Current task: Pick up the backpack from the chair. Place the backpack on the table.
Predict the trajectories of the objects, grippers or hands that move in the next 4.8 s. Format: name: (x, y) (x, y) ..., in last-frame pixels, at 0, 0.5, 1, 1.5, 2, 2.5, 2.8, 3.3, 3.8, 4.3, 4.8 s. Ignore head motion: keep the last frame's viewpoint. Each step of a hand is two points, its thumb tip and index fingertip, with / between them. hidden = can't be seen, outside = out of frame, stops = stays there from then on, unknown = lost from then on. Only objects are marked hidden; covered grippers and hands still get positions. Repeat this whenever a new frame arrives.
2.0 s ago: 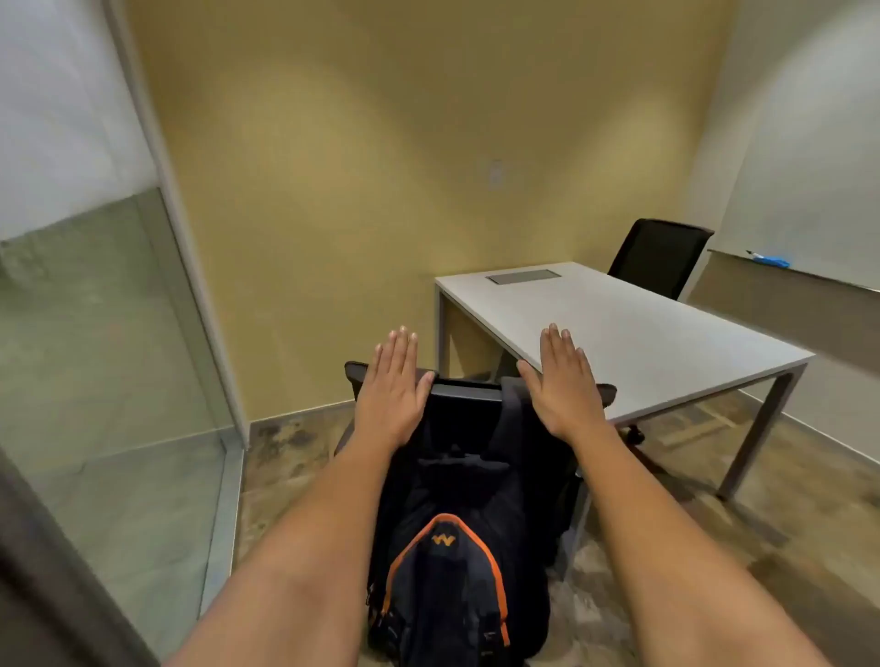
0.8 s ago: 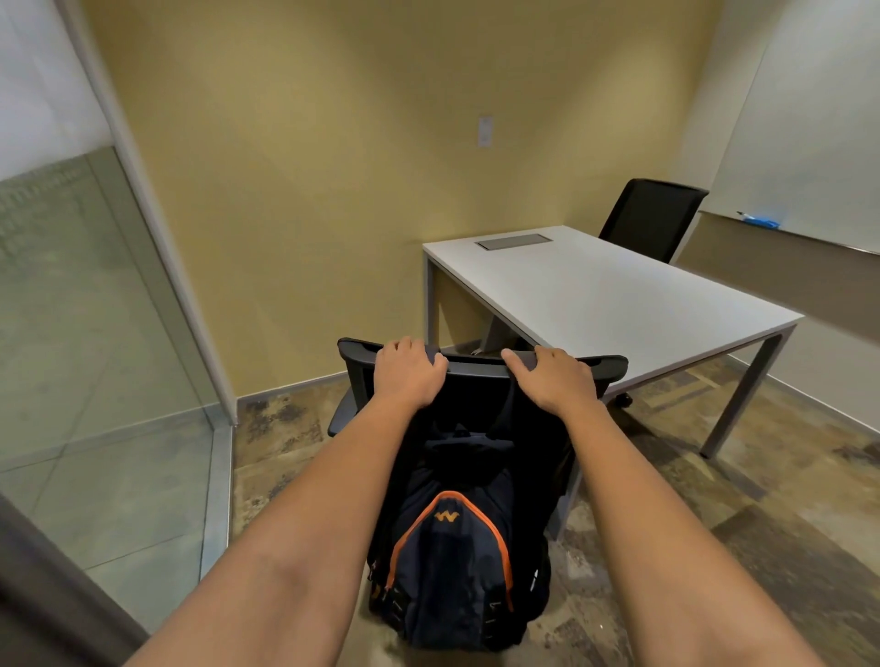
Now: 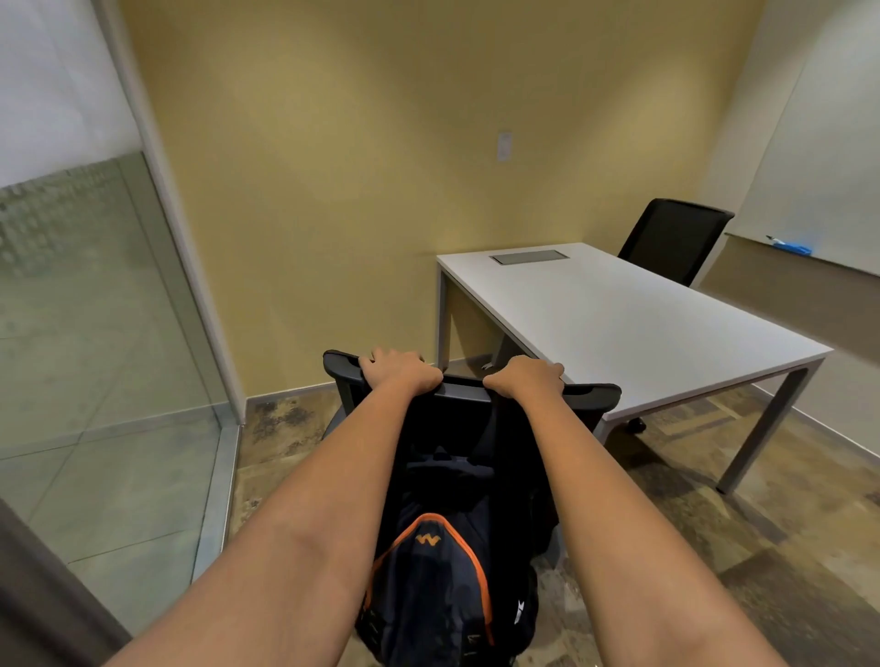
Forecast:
black backpack with orange trim: (443, 564) (438, 554) (468, 551) (475, 554) (464, 566) (438, 561) (417, 569) (345, 558) (220, 516) (216, 424) (207, 311)
left hand: (425, 375)/(416, 369) (416, 368)/(413, 367) (424, 369)/(421, 367) (430, 365)/(425, 367) (429, 368)/(365, 358) (367, 354)/(357, 366) (326, 380)/(330, 396) (308, 328)/(301, 347) (176, 301)/(222, 319) (163, 287)/(163, 318) (149, 164)/(147, 204)
right hand: (490, 378)/(515, 379) (537, 367)/(547, 369) (601, 367)/(612, 355) (651, 394)/(663, 388) (650, 405)/(632, 375) (585, 382)/(565, 354) (533, 400)/(511, 378) (300, 413)/(328, 375) (202, 320)/(226, 288) (172, 169)/(205, 190) (297, 168)/(285, 194)

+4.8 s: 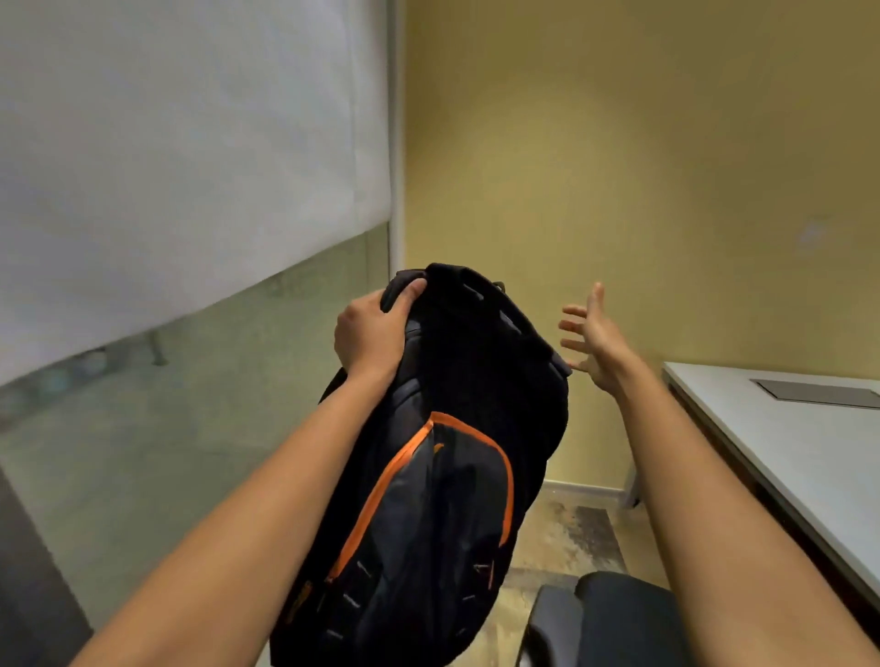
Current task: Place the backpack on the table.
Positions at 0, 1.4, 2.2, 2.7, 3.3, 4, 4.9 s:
black backpack with orange trim: (429, 481) (545, 309) (626, 280) (689, 273) (736, 270) (739, 285) (733, 304)
left hand: (417, 275)/(398, 320) (524, 223)/(512, 246) (623, 209)/(610, 228) (683, 203)/(671, 223) (719, 206)/(708, 226) (722, 226)/(712, 243) (725, 250)/(704, 242)
right hand: (594, 283)/(555, 310) (602, 245)/(602, 259) (694, 229)/(694, 244) (762, 218)/(763, 238) (797, 215)/(798, 233) (789, 238)/(790, 255) (771, 310)/(783, 318)

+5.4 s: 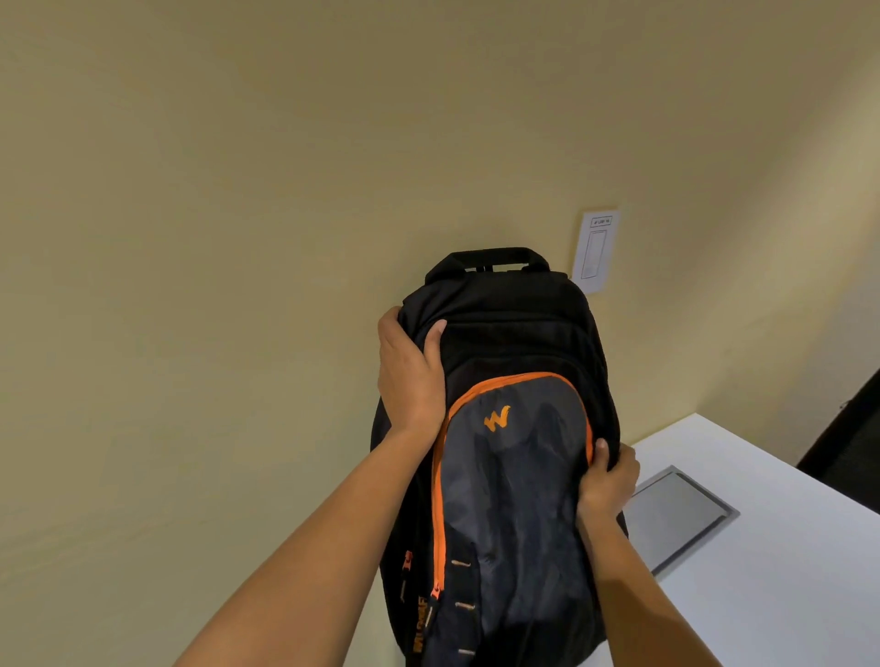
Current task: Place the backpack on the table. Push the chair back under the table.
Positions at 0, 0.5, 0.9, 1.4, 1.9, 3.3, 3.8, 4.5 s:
black backpack with orange trim: (502, 465) (524, 467) (520, 476) (523, 457) stops
left hand: (438, 316)/(400, 306) (459, 326)/(418, 303) (477, 384)/(454, 335) (462, 458)/(451, 403) (376, 618)/(380, 531) unknown
right hand: (608, 443)/(606, 448) (617, 440)/(619, 443) (578, 477)/(604, 461) (576, 484)/(597, 458) (514, 652)/(574, 599) unknown

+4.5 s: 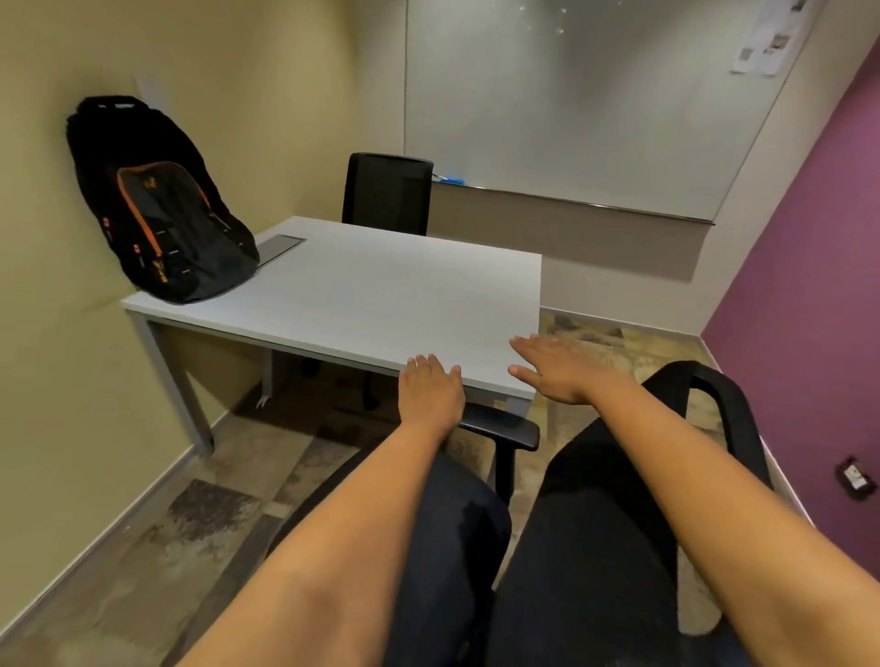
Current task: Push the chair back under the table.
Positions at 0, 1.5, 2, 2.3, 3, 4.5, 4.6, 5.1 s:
black mesh office chair: (564, 550) (486, 550) (507, 550) (527, 543) (520, 547) (430, 512) (423, 505) (371, 457)
left hand: (450, 379)/(446, 361) (618, 481)/(576, 506) (695, 537)/(666, 535) (731, 546)/(686, 531) (675, 520)/(619, 518) (406, 450)/(396, 450) (390, 441)/(381, 440) (306, 372)/(310, 374)
right hand: (510, 368)/(511, 336) (654, 442)/(612, 433) (714, 463)/(670, 472) (752, 480)/(692, 477) (708, 455)/(660, 467) (485, 413)/(465, 426) (472, 406)/(452, 417) (388, 353)/(380, 372)

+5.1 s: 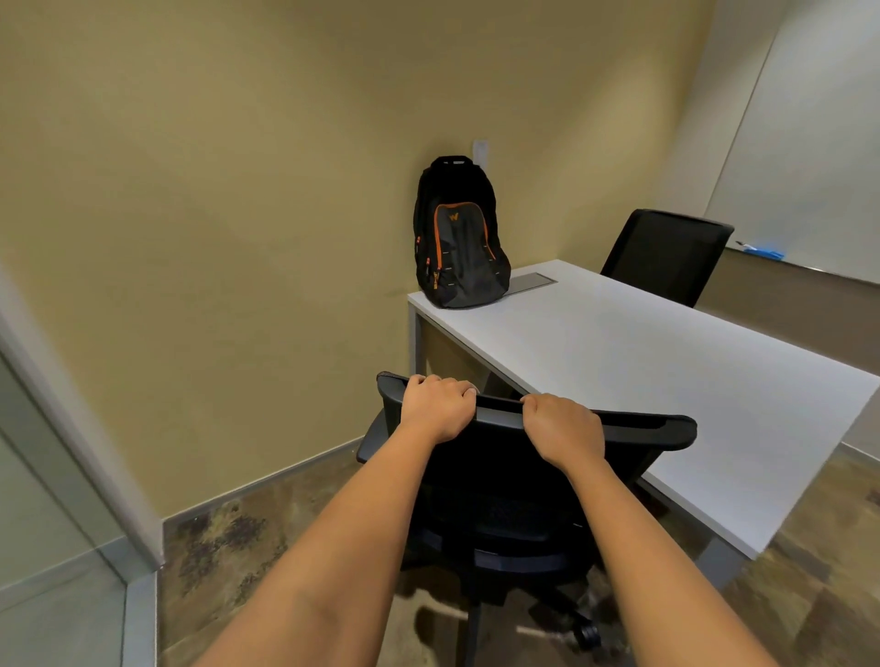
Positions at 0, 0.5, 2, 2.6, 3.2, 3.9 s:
black mesh office chair: (509, 495) (471, 423) (430, 316) (421, 310) (415, 310) (401, 303)
left hand: (465, 383)/(473, 388) (446, 330)/(450, 342) (435, 262)/(447, 271) (430, 260)/(440, 266) (425, 263)/(433, 264) (415, 264)/(426, 252)
right hand: (541, 398)/(532, 415) (508, 353)/(501, 366) (462, 278)/(461, 290) (452, 272)/(455, 285) (442, 267)/(451, 286) (421, 274)/(441, 274)

